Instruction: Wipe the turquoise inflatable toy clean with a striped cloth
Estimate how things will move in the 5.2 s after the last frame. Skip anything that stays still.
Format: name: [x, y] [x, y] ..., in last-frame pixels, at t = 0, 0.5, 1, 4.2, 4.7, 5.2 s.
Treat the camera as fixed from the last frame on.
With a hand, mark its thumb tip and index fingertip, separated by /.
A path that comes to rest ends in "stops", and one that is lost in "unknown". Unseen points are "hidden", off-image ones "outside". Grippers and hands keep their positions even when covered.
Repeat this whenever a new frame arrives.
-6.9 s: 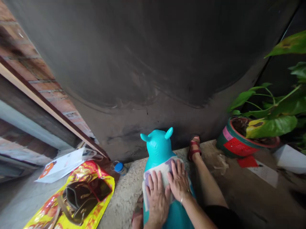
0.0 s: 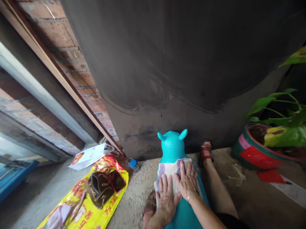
white and purple striped cloth: [173, 175] [178, 195] [178, 188] [176, 204] [173, 185] [171, 177]
left hand: [180, 197]/[171, 179] [181, 216]/[170, 191] [184, 216]/[169, 184] outside/[167, 197] unknown
right hand: [177, 176]/[183, 164] [182, 201]/[191, 187] [182, 194]/[187, 185] [180, 224]/[174, 195] [174, 203]/[169, 185] [175, 181]/[178, 167]

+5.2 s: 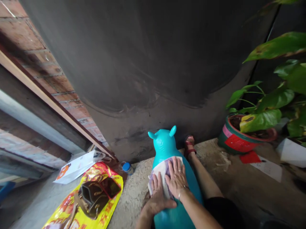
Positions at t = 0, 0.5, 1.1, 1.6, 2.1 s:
white and purple striped cloth: [164, 174] [174, 198] [176, 194] [171, 171] [172, 188]
left hand: [175, 212]/[157, 177] [173, 219]/[165, 194] [167, 214]/[170, 195] [176, 205]/[172, 175] [171, 207]/[164, 188]
right hand: [168, 178]/[169, 164] [181, 204]/[186, 192] [187, 200]/[193, 191] [176, 158]/[179, 151] [177, 187]/[181, 176]

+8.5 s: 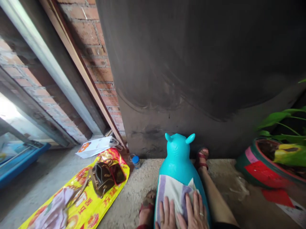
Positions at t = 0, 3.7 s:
left hand: [158, 205]/[155, 188] [178, 216]/[172, 195]

